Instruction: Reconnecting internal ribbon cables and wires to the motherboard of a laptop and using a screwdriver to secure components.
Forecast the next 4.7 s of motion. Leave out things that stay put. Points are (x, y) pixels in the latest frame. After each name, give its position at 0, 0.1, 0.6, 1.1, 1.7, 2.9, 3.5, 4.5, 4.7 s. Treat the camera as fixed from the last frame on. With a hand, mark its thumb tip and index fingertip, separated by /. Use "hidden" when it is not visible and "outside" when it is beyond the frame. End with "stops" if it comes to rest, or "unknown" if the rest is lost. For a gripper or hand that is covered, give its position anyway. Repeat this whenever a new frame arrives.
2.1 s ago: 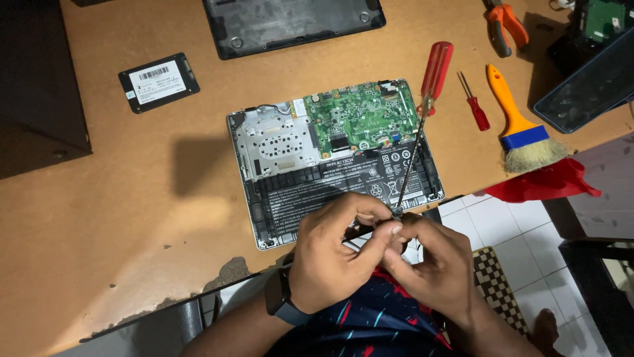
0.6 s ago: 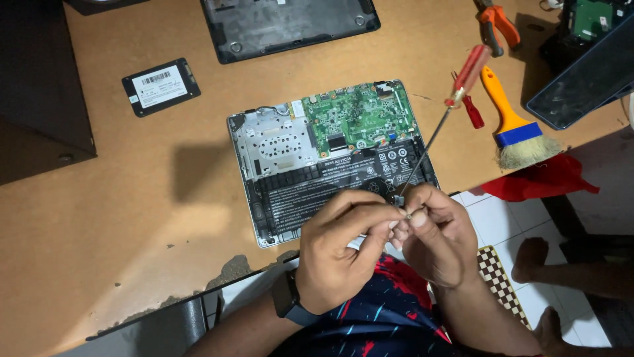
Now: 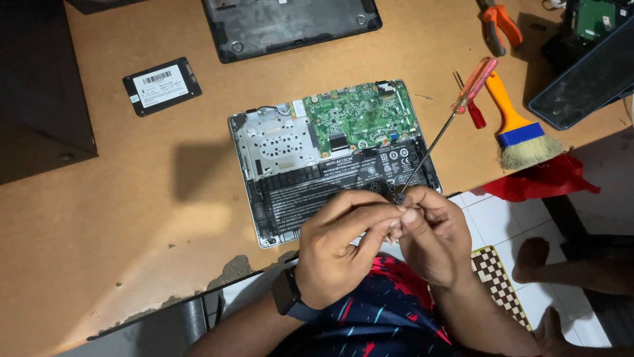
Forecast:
long screwdriver with red handle: (448, 125) (447, 125) (450, 172) (532, 179) (537, 207) hidden outside outside outside
left hand: (388, 215)/(401, 210) (387, 216)/(398, 210) (380, 238)/(389, 237) (375, 242)/(375, 244) (380, 243)/(385, 246) (355, 139)/(365, 130) (361, 56)/(368, 56) (372, 80)/(366, 83) (372, 98)/(364, 91)
right hand: (404, 214)/(398, 215) (402, 215)/(396, 215) (421, 201)/(410, 197) (512, 189)/(503, 187) (513, 209)/(506, 207) (423, 42)/(469, 43) outside outside/(428, 11) outside/(429, 12)

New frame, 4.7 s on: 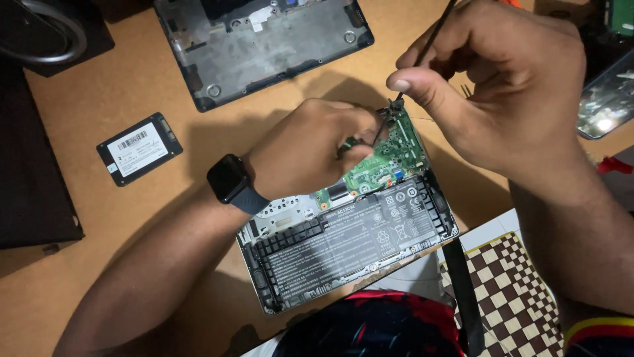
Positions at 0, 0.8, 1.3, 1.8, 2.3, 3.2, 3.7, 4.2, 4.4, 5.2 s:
long screwdriver with red handle: (434, 37) (416, 43) (407, 64) (402, 73) (440, 61) (495, 73) (496, 79) (493, 97) (508, 98) (615, 114)
left hand: (370, 153)/(361, 150) (367, 152)/(355, 156) (366, 160)/(365, 161) (364, 162)/(364, 170) (377, 169)/(387, 154) (374, 160)/(385, 152) (377, 159)/(386, 152) (453, 157)/(457, 118) (452, 158)/(463, 122) (427, 175)/(428, 174)
right hand: (385, 67)/(430, 79) (374, 82)/(417, 92) (375, 107)/(413, 105) (374, 130)/(399, 124) (395, 113)/(422, 113) (452, 107)/(473, 115) (451, 112)/(473, 120) (434, 140)/(455, 138) (443, 137)/(469, 134) (528, 127)/(549, 134)

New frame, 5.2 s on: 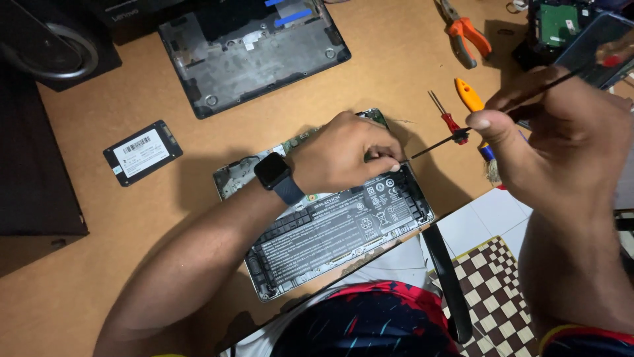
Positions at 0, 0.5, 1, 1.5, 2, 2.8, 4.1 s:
long screwdriver with red handle: (530, 96) (565, 119) (547, 117) (543, 111) (557, 119) (551, 130) (497, 67)
left hand: (398, 162)/(400, 162) (407, 161)/(407, 160) (390, 141)/(397, 140) (391, 146)/(388, 151) (387, 135)/(406, 137) (390, 122)/(404, 120) (391, 142)/(402, 146)
right hand: (469, 111)/(488, 118) (514, 122)/(520, 120) (510, 113)/(525, 116) (508, 101)/(516, 113) (528, 113)/(546, 112) (557, 121)/(547, 126) (446, 80)/(457, 94)

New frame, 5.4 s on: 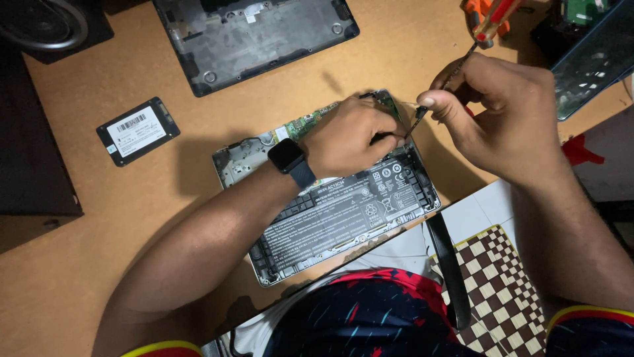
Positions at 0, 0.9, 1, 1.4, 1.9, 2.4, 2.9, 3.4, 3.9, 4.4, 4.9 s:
long screwdriver with red handle: (460, 65) (473, 74) (471, 77) (476, 78) (481, 86) (486, 75) (544, 105) (549, 126) (513, 113) (493, 85) (495, 116)
left hand: (399, 137)/(385, 152) (408, 143)/(416, 140) (413, 140)/(416, 143) (420, 146)/(417, 145) (412, 144)/(417, 135) (405, 133)/(415, 146) outside/(320, 8) (290, 144)/(307, 130) (286, 130)/(297, 120) (304, 132)/(301, 119) (350, 163)/(364, 153)
right hand: (418, 98)/(442, 102) (435, 97)/(449, 90) (426, 104)/(453, 95) (429, 103)/(458, 89) (432, 108)/(457, 98) (452, 91)/(455, 90) (582, 90)/(598, 80) (572, 114)/(556, 113) (530, 102)/(513, 103) (484, 81)/(483, 75) (474, 125)/(471, 107)

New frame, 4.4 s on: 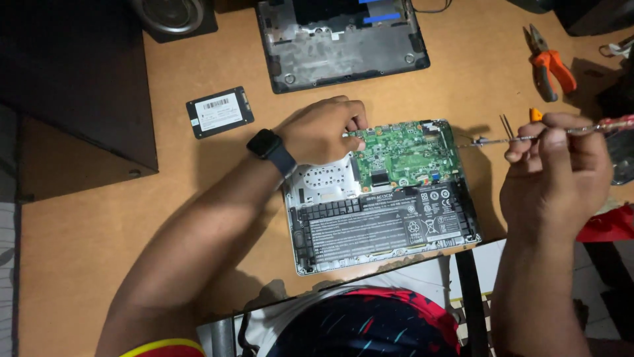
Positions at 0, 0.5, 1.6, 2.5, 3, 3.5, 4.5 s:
long screwdriver with red handle: (560, 133) (566, 157) outside (625, 224) (630, 251) (620, 241) (577, 204)
left hand: (364, 144)/(362, 132) (429, 168)/(442, 163) (486, 230)/(498, 224) (467, 211)/(477, 210) (472, 212)/(482, 213) (470, 209)/(473, 210) (401, 150)/(414, 144)
right hand: (551, 127)/(551, 122) (544, 160)/(542, 145) (606, 230)/(606, 211) (587, 222)/(582, 204) (587, 246)/(582, 228) (576, 235)/(572, 217) outside

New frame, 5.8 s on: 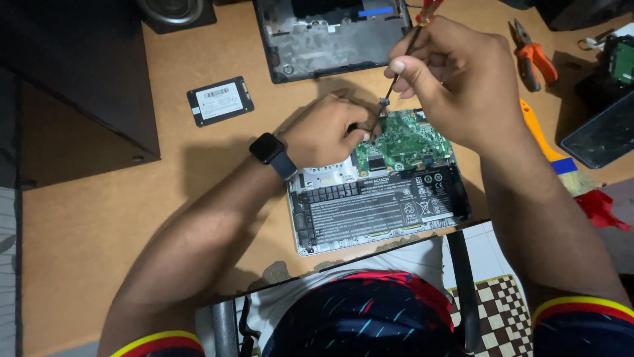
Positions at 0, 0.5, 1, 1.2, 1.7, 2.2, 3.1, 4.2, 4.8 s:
long screwdriver with red handle: (407, 54) (401, 62) (407, 64) (407, 64) (392, 65) (392, 64) (392, 67) (397, 72) (399, 69)
left hand: (363, 129)/(370, 138) (356, 130)/(360, 140) (358, 133)/(362, 138) (354, 138)/(365, 135) (360, 137)/(365, 138) (355, 130)/(365, 139) (364, 137)/(365, 136) (371, 141)/(369, 135) (366, 131)/(376, 138)
right hand: (390, 59)/(397, 65) (384, 67)/(390, 71) (388, 67)/(395, 69) (392, 67)/(395, 68) (374, 76)/(384, 81) (372, 75)/(383, 78) (368, 82)/(386, 85) (373, 91)/(385, 82) (380, 85)/(385, 86)

